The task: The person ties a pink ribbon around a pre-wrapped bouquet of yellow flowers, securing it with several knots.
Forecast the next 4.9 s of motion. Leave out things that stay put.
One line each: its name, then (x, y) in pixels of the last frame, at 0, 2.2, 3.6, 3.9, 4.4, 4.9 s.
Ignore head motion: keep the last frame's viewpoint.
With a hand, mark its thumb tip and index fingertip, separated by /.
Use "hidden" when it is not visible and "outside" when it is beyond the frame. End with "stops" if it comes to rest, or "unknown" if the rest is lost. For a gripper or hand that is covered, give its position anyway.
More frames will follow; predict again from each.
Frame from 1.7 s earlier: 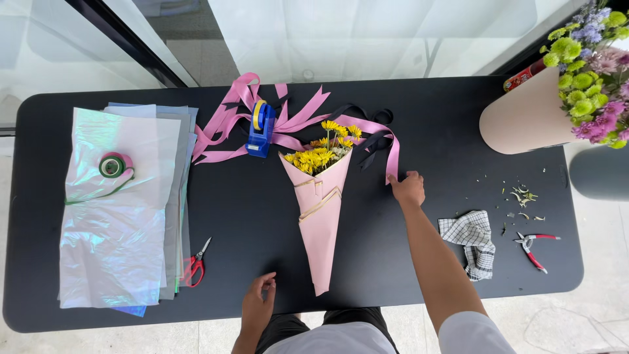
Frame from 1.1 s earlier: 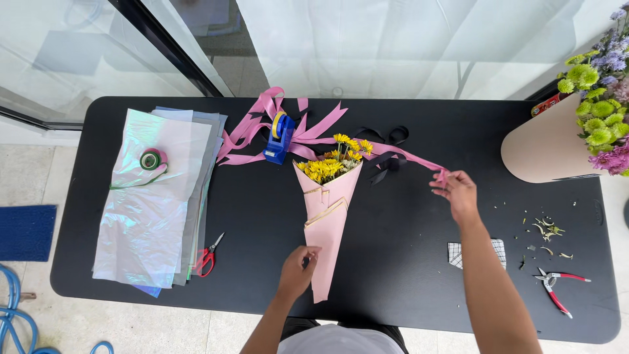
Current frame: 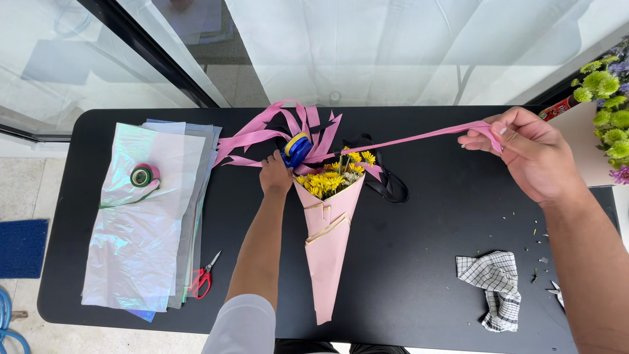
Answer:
long pink satin ribbon: (388, 144) hidden (382, 323) (404, 306) (410, 311) (402, 296)
blue tape dispenser: (296, 150) (275, 151) stops
left hand: (294, 169)/(278, 151) (446, 344)/outside (284, 316)/(286, 325) (300, 280)/(298, 275) (341, 279)/(312, 256) (335, 282)/(309, 255)

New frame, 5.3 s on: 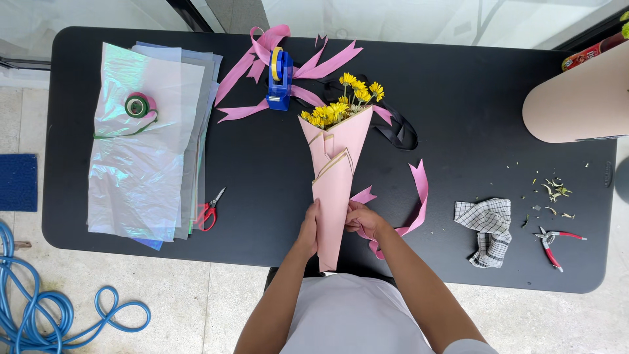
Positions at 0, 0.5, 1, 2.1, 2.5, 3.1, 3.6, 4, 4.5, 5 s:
long pink satin ribbon: (401, 231) (378, 241) (377, 239) (390, 226) (390, 226) (390, 226) (390, 226) (390, 226) (362, 235) (391, 220)
yellow flower bouquet in pink wrap: (334, 165) (338, 165) (340, 165) (344, 160) stops
left hand: (318, 196)/(311, 202) (318, 171)/(333, 177) (326, 147)/(323, 155) (353, 140)/(301, 123) (361, 149)/(325, 128) (358, 146)/(324, 133) (328, 192)/(313, 191) (316, 193)/(312, 188) (323, 212)/(321, 207) (268, 182)/(280, 190)
right hand: (342, 220)/(339, 210) (337, 207)/(340, 204) (335, 212)/(342, 205) (330, 256)/(343, 231) (336, 249)/(347, 234) (335, 237)/(348, 223) (334, 225)/(341, 208) (337, 222)/(344, 206) (335, 220)/(339, 205) (335, 210)/(357, 202)

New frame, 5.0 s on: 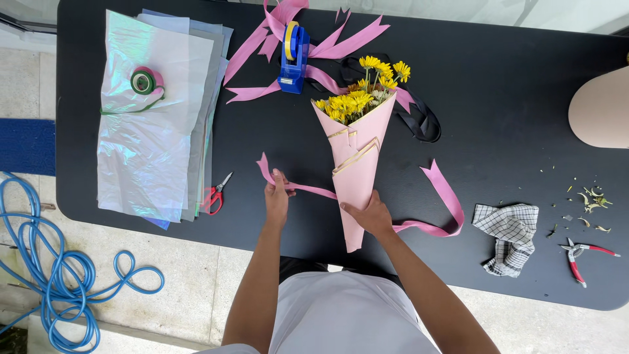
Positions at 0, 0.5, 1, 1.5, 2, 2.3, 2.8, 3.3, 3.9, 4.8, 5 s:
long pink satin ribbon: (401, 226) (377, 206) (376, 181) (330, 198) (340, 202) (354, 207) (358, 208) (355, 200) (347, 194) (358, 183) (353, 184)
left hand: (275, 171)/(287, 179) (282, 182)/(273, 164) (271, 169)/(257, 157) (329, 212)/(340, 201) (323, 192)/(342, 176) (361, 194)/(365, 190) (366, 202)/(372, 199) (368, 189)/(366, 199) (337, 182)/(338, 178) (357, 185)/(353, 161) (331, 198)/(324, 188)
right hand: (342, 206)/(367, 197) (387, 206)/(387, 194) (398, 175)/(400, 164) (322, 217)/(329, 202) (365, 213)/(360, 208) (361, 215)/(365, 216) (370, 209)/(379, 216) (375, 188)/(368, 195) (361, 204)/(367, 190) (371, 182)/(365, 173) (377, 170)/(376, 172)

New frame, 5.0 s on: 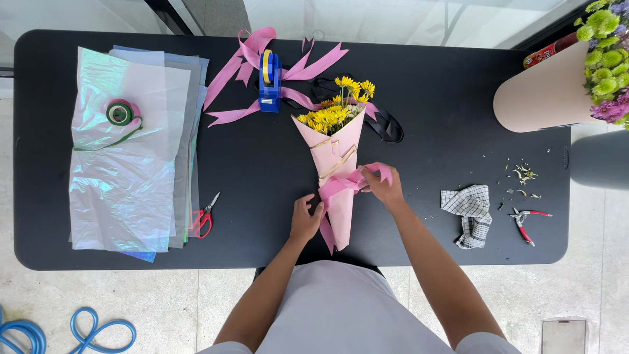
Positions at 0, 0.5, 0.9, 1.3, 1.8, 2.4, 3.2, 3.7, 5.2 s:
long pink satin ribbon: (344, 184) (344, 183) (344, 187) (343, 188) (343, 189) (337, 189) (337, 195) (337, 193) (334, 191)
left hand: (322, 203)/(313, 195) (317, 212)/(316, 212) (290, 209)/(291, 203) (268, 198)/(272, 194) (262, 193)/(263, 192) (248, 200)/(250, 200) (270, 198)/(272, 192) (325, 199)/(317, 200) (309, 190)/(311, 197)
right hand: (361, 170)/(360, 173) (365, 166)/(367, 168) (376, 166)/(379, 166) (383, 163)/(386, 164) (397, 168)/(399, 170) (401, 171)/(403, 172) (392, 174)/(392, 178) (370, 186)/(375, 183) (367, 194)/(361, 190)

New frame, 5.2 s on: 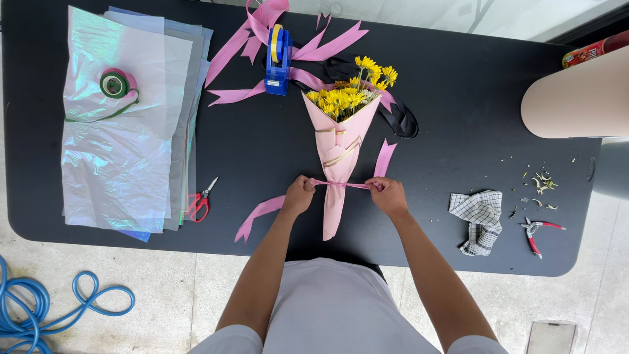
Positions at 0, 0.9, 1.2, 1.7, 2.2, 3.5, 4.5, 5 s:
left hand: (312, 181)/(313, 189) (335, 189)/(315, 187) (336, 189)/(316, 188) (326, 185)/(314, 193) (275, 179)/(275, 178) (276, 74)/(273, 78) (271, 97)/(269, 98) (326, 182)/(325, 179)
right hand: (372, 190)/(365, 186) (365, 192)/(361, 189) (346, 188)/(351, 181) (343, 187)/(348, 187) (342, 187)/(348, 186) stops

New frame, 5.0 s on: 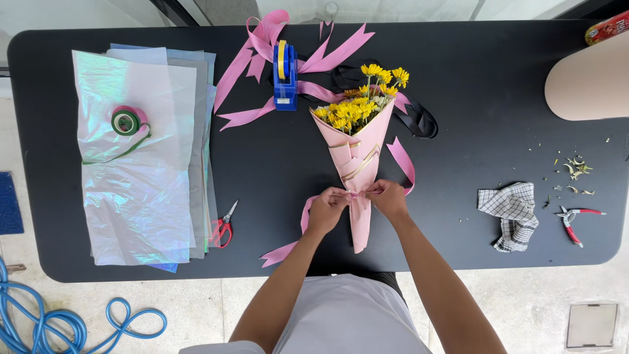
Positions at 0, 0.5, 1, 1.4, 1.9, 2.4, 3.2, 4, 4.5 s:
left hand: (347, 196)/(346, 192) (360, 199)/(359, 196) (360, 201)/(360, 198) (358, 202)/(355, 199) (360, 207)/(354, 206) (361, 211)/(347, 210) (351, 222)/(350, 216) (351, 179)/(344, 179) (351, 177)/(347, 176)
right hand: (365, 197)/(368, 192) (364, 197)/(366, 193) (364, 194)/(367, 194) (360, 193)/(367, 194) (359, 192)/(367, 192) (361, 199)/(368, 194) (365, 215)/(386, 196) (350, 220)/(370, 200) (366, 203)/(368, 198)

